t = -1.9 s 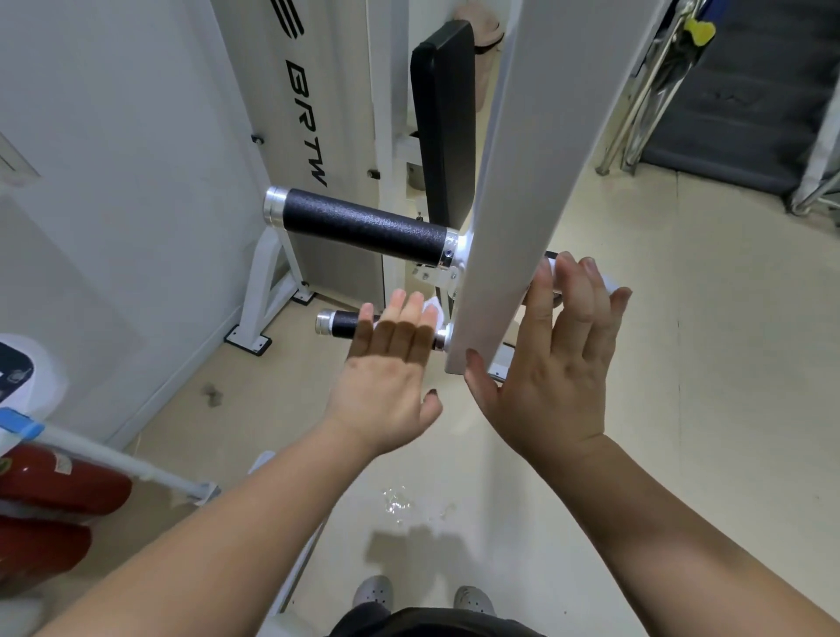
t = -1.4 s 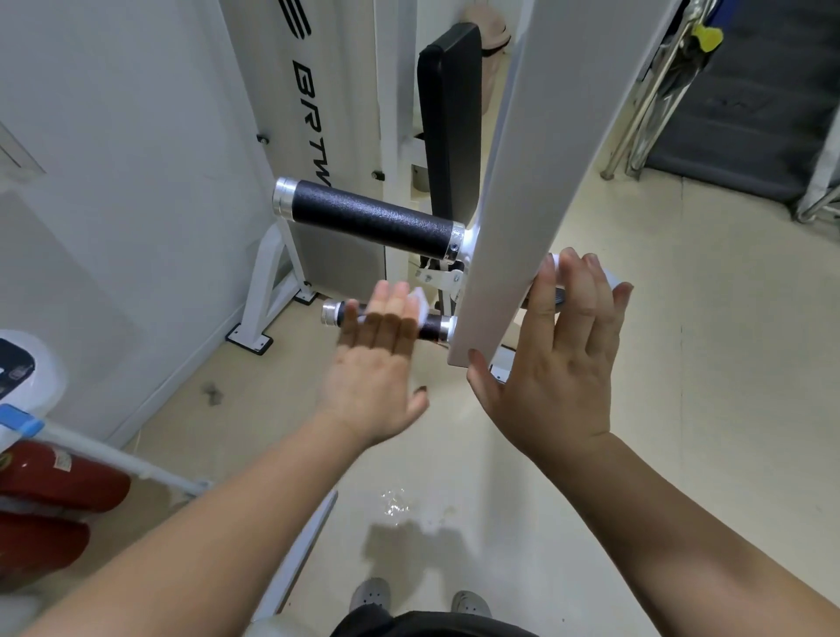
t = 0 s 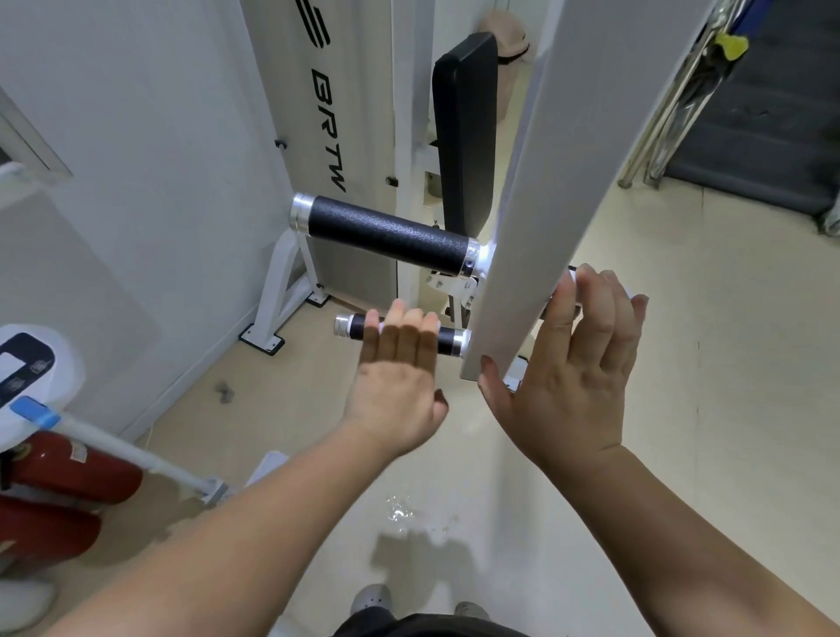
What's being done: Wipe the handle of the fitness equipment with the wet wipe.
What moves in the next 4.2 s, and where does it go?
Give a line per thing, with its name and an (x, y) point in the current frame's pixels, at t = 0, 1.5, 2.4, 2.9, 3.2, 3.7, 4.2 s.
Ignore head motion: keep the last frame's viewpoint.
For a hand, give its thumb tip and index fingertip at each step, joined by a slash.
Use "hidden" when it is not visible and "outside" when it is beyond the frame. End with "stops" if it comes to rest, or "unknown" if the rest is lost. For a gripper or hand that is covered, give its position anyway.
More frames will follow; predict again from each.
white wet wipe: (409, 311) (418, 331) (380, 337) (365, 333) (439, 347) (435, 351) (403, 320)
left hand: (435, 401)/(422, 323) (424, 351)/(426, 341) (354, 332)/(357, 346) (335, 343)/(341, 351) (412, 350)/(421, 365) (415, 370)/(420, 363) (414, 349)/(411, 342)
right hand: (499, 341)/(574, 273) (502, 357)/(560, 283) (495, 344)/(559, 272) (490, 361)/(555, 280) (491, 357)/(562, 273) (497, 361)/(561, 277) (493, 364)/(558, 281)

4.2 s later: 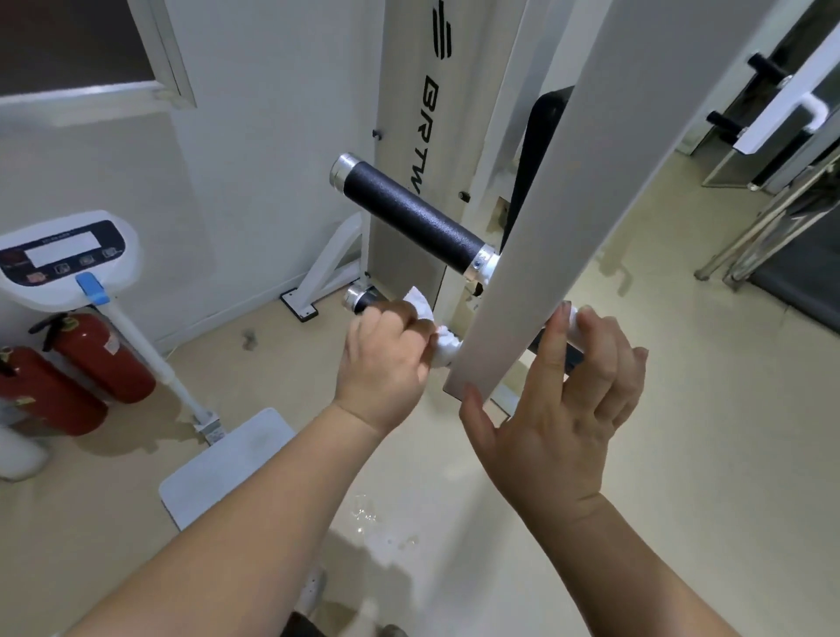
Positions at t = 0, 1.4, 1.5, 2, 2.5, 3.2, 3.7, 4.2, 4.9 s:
white wet wipe: (420, 309) (361, 319) (377, 328) (369, 311) (391, 334) (318, 159) (430, 208) (485, 228) (474, 232)
left hand: (421, 338)/(421, 332) (381, 310)/(379, 312) (403, 318)/(397, 323) (385, 308)/(388, 302) (409, 325)/(417, 327) (303, 151)/(310, 143) (408, 223)/(413, 223) (462, 255)/(467, 257) (443, 250)/(449, 243)
right hand: (487, 371)/(574, 310) (373, 420)/(422, 382) (367, 419)/(425, 382) (363, 410)/(424, 372) (365, 419)/(420, 375) (425, 333)/(474, 278) (471, 321)/(546, 252) stops

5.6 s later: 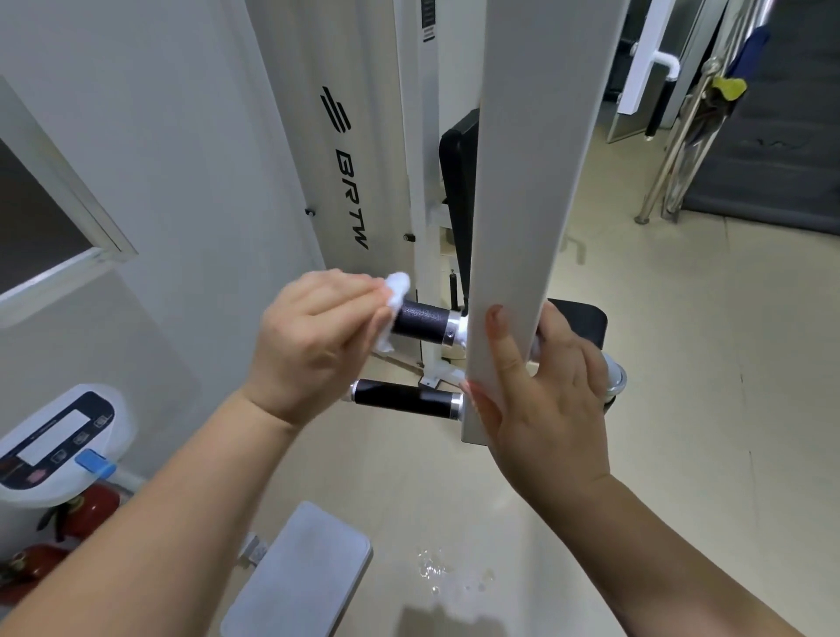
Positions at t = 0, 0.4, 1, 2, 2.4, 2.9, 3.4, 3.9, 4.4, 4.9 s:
white wet wipe: (394, 299) (445, 317) (443, 301) (364, 293) (379, 296) (394, 327) (432, 320) (357, 305) (337, 288) (423, 307)
left hand: (377, 299)/(387, 296) (431, 304)/(438, 307) (432, 324)/(430, 307) (359, 308)/(365, 303) (407, 316)/(400, 303) (373, 323)/(354, 308) (414, 317)/(437, 309) (328, 293)/(345, 303) (310, 276)/(324, 280) (400, 291)/(403, 292)
right hand: (477, 365)/(501, 296) (481, 366)/(505, 297) (479, 364)/(502, 293) (478, 380)/(496, 304) (476, 383)/(484, 293) (504, 458)/(486, 343) (504, 432)/(489, 327) (512, 454)/(485, 340) (505, 445)/(487, 332) (504, 437)/(491, 330)

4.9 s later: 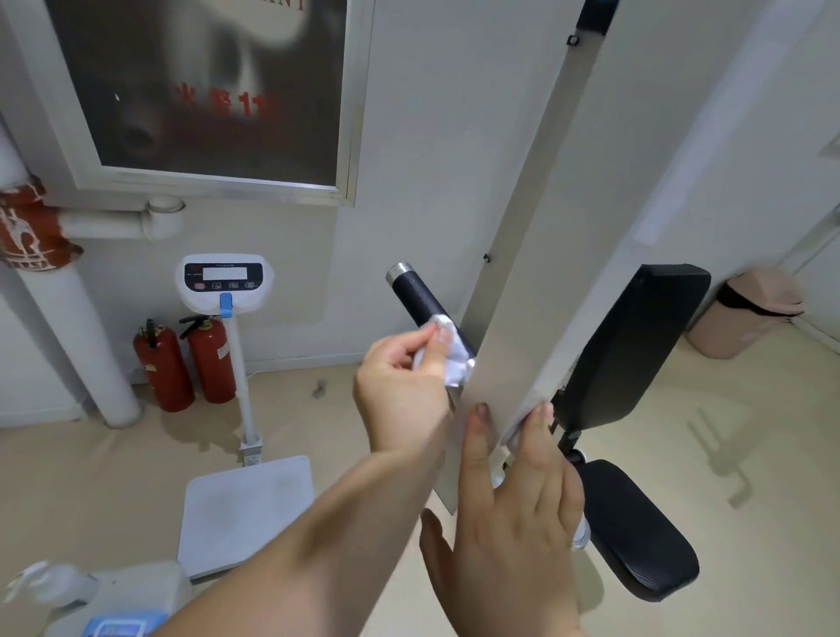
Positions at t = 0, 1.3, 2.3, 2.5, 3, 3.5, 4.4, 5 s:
white wet wipe: (446, 351) (528, 595) (520, 361) (496, 366) (404, 300) (402, 290) (380, 284) (388, 290)
left hand: (440, 325)/(440, 327) (489, 563)/(544, 597) (568, 319)/(508, 297) (537, 336)/(468, 318) (523, 350)/(462, 340) (528, 338)/(481, 290) (492, 372)/(509, 311) (489, 363)/(508, 306)
right hand: (424, 512)/(485, 415) (520, 583)/(512, 563) (518, 363)/(523, 354) (492, 355)/(499, 362) (406, 302)/(405, 286) (404, 286)/(397, 275) (386, 283)/(372, 273) (390, 293)/(386, 273)

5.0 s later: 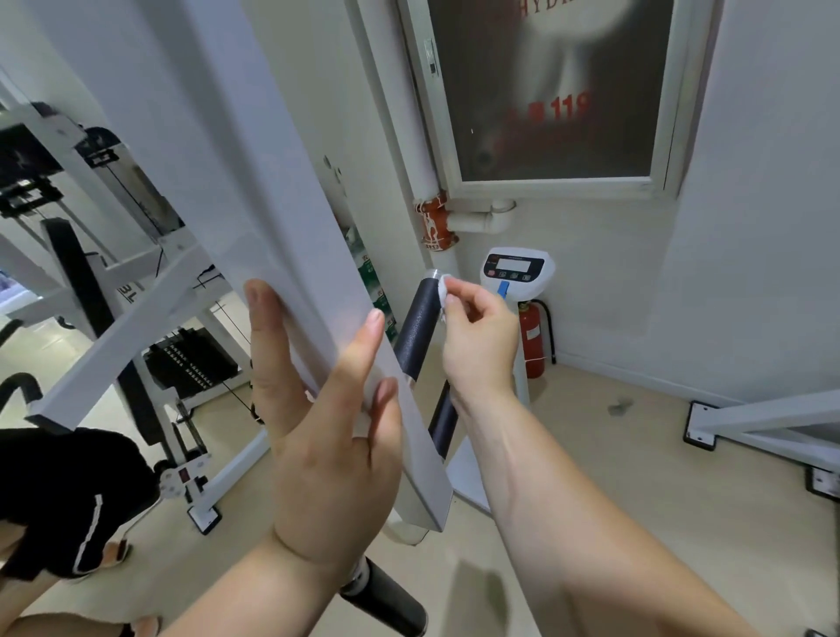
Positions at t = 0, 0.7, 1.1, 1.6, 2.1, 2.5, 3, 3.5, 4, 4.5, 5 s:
white wet wipe: (444, 293) (423, 415) (520, 529) hidden hidden hidden hidden hidden hidden hidden hidden
left hand: (374, 372)/(372, 319) (375, 376)/(373, 325) (414, 458)/(418, 412) outside unknown
right hand: (449, 297)/(442, 277) (432, 408)/(415, 405) (518, 519)/(527, 502) unknown

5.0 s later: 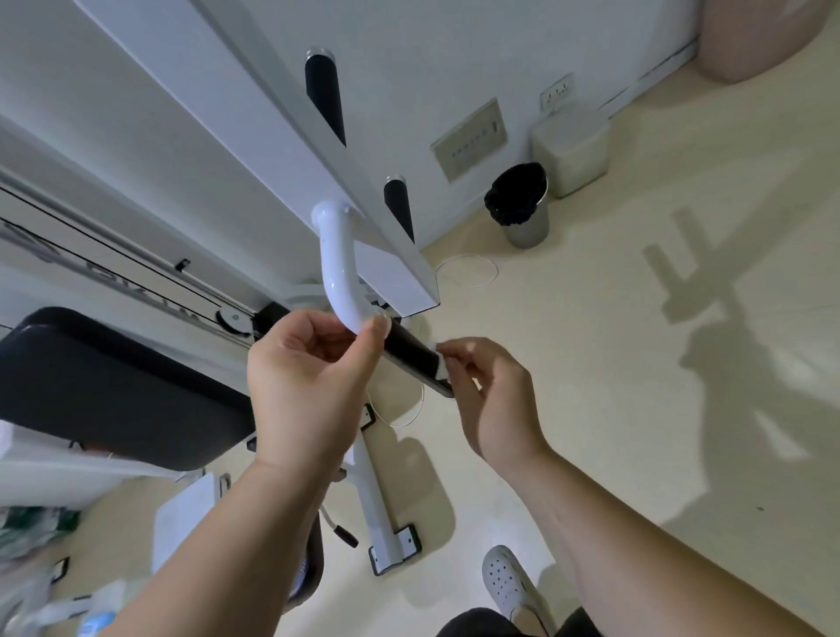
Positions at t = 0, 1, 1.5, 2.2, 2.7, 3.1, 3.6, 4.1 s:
white wet wipe: (442, 366) (449, 365) (455, 366) (398, 327) (497, 353) (477, 425) (431, 387) (457, 346)
left hand: (376, 315)/(362, 337) (384, 316)/(364, 333) (393, 313)/(366, 333) (380, 317)/(354, 338) (379, 322)/(352, 334) (363, 331)/(368, 326) (362, 323)/(359, 325) (362, 324)/(361, 326)
right hand: (452, 357)/(435, 348) (458, 353)/(441, 348) (461, 355)/(441, 353) (405, 317)/(382, 311) (516, 348)/(490, 341) (495, 420)/(468, 414) (441, 387)/(430, 389) (467, 349)/(454, 330)

